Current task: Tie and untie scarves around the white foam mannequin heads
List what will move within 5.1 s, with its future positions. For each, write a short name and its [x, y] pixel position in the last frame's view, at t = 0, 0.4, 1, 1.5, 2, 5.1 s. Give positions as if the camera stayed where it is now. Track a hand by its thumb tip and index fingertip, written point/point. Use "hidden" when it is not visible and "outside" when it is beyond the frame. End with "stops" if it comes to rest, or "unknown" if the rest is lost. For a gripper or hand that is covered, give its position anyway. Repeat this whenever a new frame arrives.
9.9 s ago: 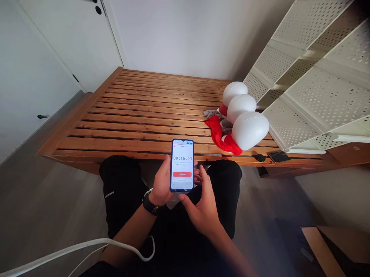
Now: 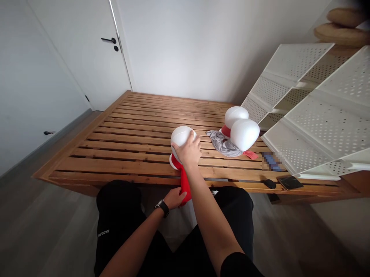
bright red scarf: [184, 183] [183, 178] [183, 183] [179, 180] [180, 180] [185, 131]
right hand: [173, 143]/[192, 131] [199, 148]/[206, 141] [179, 180]/[178, 180] [181, 168]/[183, 174] [182, 168]/[181, 174] unknown

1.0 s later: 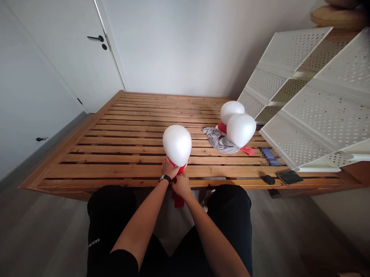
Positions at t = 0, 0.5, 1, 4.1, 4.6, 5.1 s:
white foam mannequin head: [177, 146] [178, 146] [178, 146] [178, 146] [188, 152] [170, 152]
bright red scarf: [178, 185] [173, 182] [175, 182] [178, 130] [193, 130] [193, 130]
left hand: [181, 164]/[170, 155] [174, 169]/[166, 163] [176, 167]/[174, 171] [164, 148]/[161, 140] unknown
right hand: [174, 182]/[174, 181] [176, 169]/[178, 175] [177, 169]/[176, 175] unknown

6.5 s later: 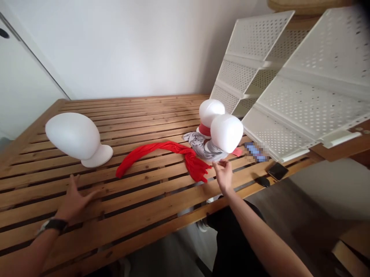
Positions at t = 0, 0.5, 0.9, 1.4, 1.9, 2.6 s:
white foam mannequin head: [225, 134] [223, 133] [225, 133] [240, 129] [128, 239] [124, 168]
gray scarf: [203, 146] [203, 147] [205, 147] [215, 165] [192, 222] [164, 232]
right hand: [213, 162]/[219, 161] [214, 149]/[223, 145] [227, 152]/[226, 150] [242, 172]/[237, 166] outside/[178, 243] outside

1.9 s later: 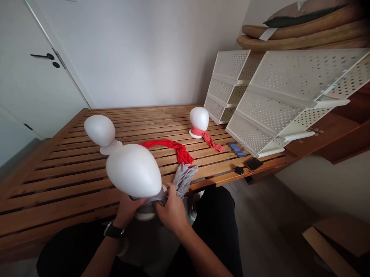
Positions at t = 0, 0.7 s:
white foam mannequin head: [135, 174] [135, 141]
gray scarf: [176, 187] [157, 195]
left hand: [147, 194]/[142, 184] [145, 161]/[143, 156]
right hand: [158, 204]/[163, 187] [159, 233]/[157, 229]

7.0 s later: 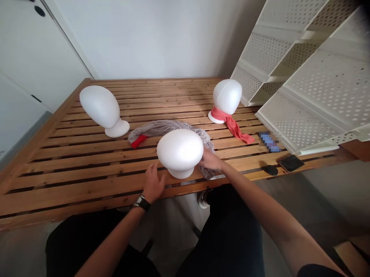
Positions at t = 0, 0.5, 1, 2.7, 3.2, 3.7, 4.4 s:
white foam mannequin head: [180, 152] [144, 153] [101, 153] [92, 136] stops
white foam mannequin head: [227, 99] [227, 99] [227, 99] [225, 98] [235, 91] [145, 212] [160, 157]
coral pink scarf: [230, 123] [230, 123] [230, 123] [222, 118] [228, 123] [178, 240] [168, 192]
right hand: [196, 159]/[193, 146] [178, 194]/[174, 176] [170, 198]/[167, 182] [222, 118]/[226, 115] [230, 123]/[230, 120] [176, 224]/[173, 215] [172, 183]/[172, 176]

